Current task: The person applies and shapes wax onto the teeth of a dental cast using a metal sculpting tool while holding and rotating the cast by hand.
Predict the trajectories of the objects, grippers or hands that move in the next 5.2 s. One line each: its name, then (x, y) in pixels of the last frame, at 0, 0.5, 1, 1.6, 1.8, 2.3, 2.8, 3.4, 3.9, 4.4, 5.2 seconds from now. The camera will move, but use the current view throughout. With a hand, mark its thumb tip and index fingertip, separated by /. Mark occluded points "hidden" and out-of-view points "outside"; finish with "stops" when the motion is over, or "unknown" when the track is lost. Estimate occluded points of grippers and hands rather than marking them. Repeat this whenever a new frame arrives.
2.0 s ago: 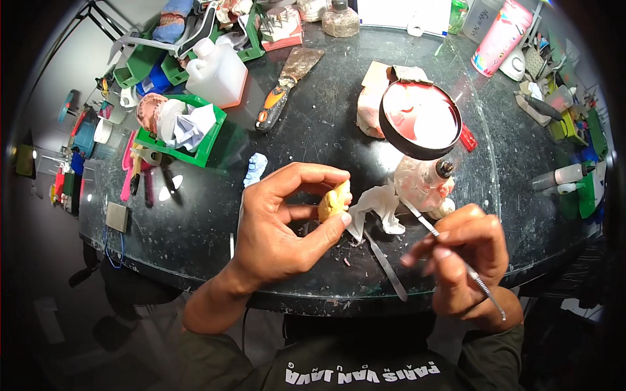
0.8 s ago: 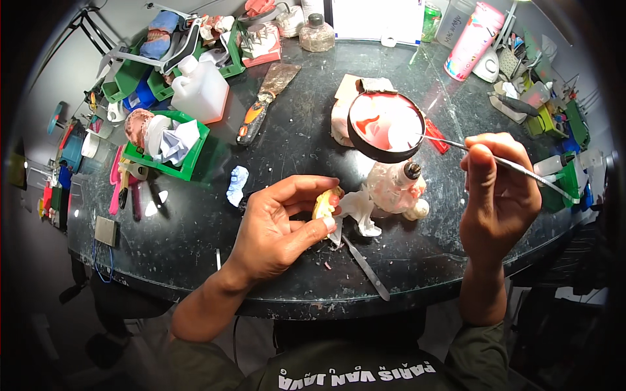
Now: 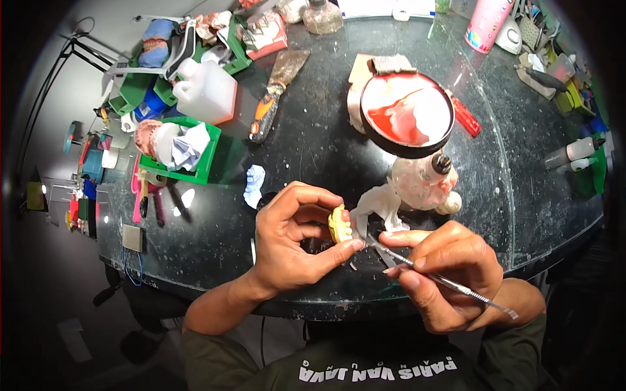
yellow dental cast: (340, 225) (343, 246) (344, 245) (343, 245) (343, 245) (344, 244) (340, 244) (341, 244) (342, 244) (342, 243) (348, 227)
metal wax sculpting tool: (440, 279) (426, 280) (419, 277) (421, 278) (420, 277) (422, 276) (422, 276) (422, 276) (428, 277) (422, 272) (515, 242)
left hand: (354, 242)/(338, 196) (354, 264)/(332, 216) (356, 262)/(333, 217) (356, 262)/(332, 218) (356, 262)/(332, 216) (356, 262)/(332, 215) (362, 260)/(334, 218) unknown
right hand: (404, 274)/(422, 262) (399, 269)/(411, 258) (393, 269)/(405, 259) (392, 271)/(404, 262) (393, 269)/(404, 261) (396, 268)/(409, 259) (390, 264)/(406, 258) (390, 264)/(407, 257) (392, 260)/(407, 253) (391, 259)/(407, 255) (494, 214)/(516, 203)

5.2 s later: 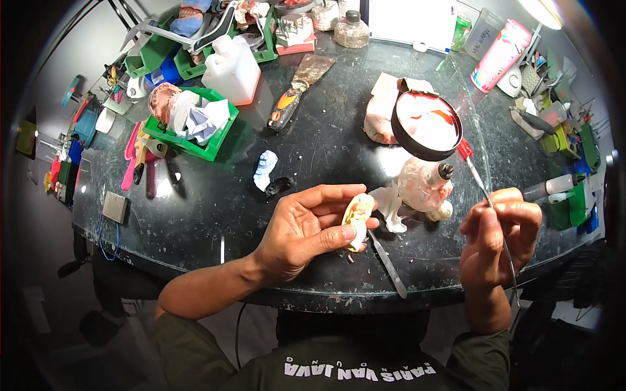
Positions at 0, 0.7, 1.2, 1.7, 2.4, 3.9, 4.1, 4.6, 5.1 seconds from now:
yellow dental cast: (357, 217) (341, 214) (339, 219) (339, 220) (340, 217) (346, 211) (346, 208) (343, 201) (347, 221)
metal wax sculpting tool: (502, 235) (500, 234) (498, 235) (506, 200) (534, 195) (537, 186) (536, 184) (530, 192) (523, 198)
left hand: (350, 228)/(360, 185) (353, 232)/(349, 187) (349, 240)/(344, 193) (351, 241)/(342, 192) (356, 240)/(340, 189) (361, 231)/(353, 186) (360, 228)/(352, 182) (358, 220)/(348, 176) (360, 237)/(350, 193)
right hand: (485, 212)/(503, 204) (485, 216)/(495, 208) (487, 221)/(494, 212) (487, 191)/(501, 177) (530, 179)/(526, 167) (537, 171)/(529, 152) (535, 172)/(527, 154) (527, 176)/(522, 160) (518, 183)/(513, 170)

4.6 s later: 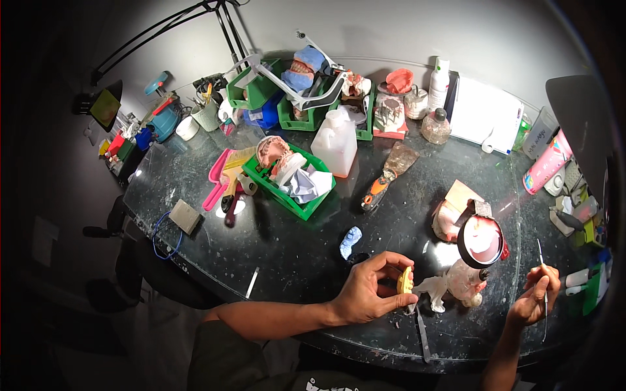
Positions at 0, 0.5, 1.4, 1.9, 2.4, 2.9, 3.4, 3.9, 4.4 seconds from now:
yellow dental cast: (405, 282) (405, 297) (402, 285) (403, 296) (392, 256) (357, 208) (331, 185) (321, 178) (323, 176)
metal wax sculpting tool: (544, 289) (538, 294) (537, 291) (539, 293) (537, 300) (548, 301) (551, 299) (548, 303) (548, 309)
left hand: (413, 297)/(413, 263) (410, 310)/(413, 277) (409, 296)/(408, 263) (408, 307)/(408, 276) (400, 270)/(395, 236) (373, 219)/(353, 185) (347, 198)/(324, 167) (301, 177)/(318, 159) (318, 184)/(318, 155)
right hand: (545, 277)/(544, 263) (537, 282)/(535, 271) (537, 277)/(535, 266) (540, 281)/(536, 271) (536, 288)/(535, 278) (549, 289)/(548, 276) (552, 292)/(550, 280) (550, 295)/(546, 281) (550, 299)/(548, 285)

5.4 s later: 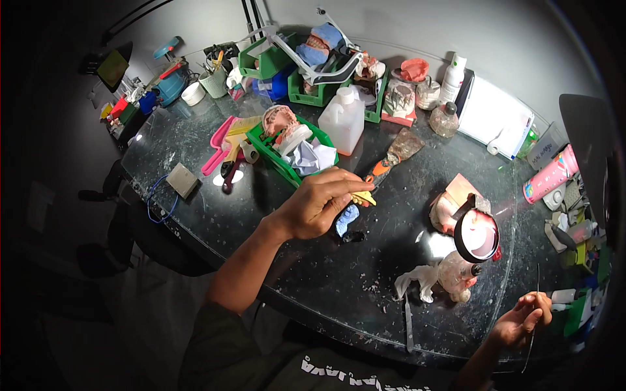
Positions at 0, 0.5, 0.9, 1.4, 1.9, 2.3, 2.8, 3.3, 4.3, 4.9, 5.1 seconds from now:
yellow dental cast: (361, 197) (361, 203) (360, 205) (376, 217) (388, 226) (389, 228) (393, 231) (391, 240) (393, 261) (395, 284) (397, 286)
metal wax sculpting tool: (536, 318) (532, 314) (532, 317) (527, 308) (522, 307) (527, 296) (528, 296) (525, 279) (481, 310) (442, 319) (444, 321)
left hand: (352, 193)/(370, 183) (346, 195)/(366, 190) (345, 196)/(367, 196) (360, 211)/(382, 204) (373, 222)/(390, 210) (381, 223)/(393, 213) (389, 247)/(394, 218) (387, 254)/(394, 227) (388, 276)/(404, 243) (396, 301)/(405, 264) (397, 303)/(405, 268)
right hand: (537, 311)/(539, 296) (534, 305)/(534, 291) (533, 306)/(533, 292) (526, 295)/(532, 284) (519, 293)/(523, 285) (524, 287)/(530, 280) (525, 286)/(528, 280) (516, 265)/(519, 263) (484, 315)/(489, 305) (432, 310)/(437, 306) (430, 310)/(438, 307)

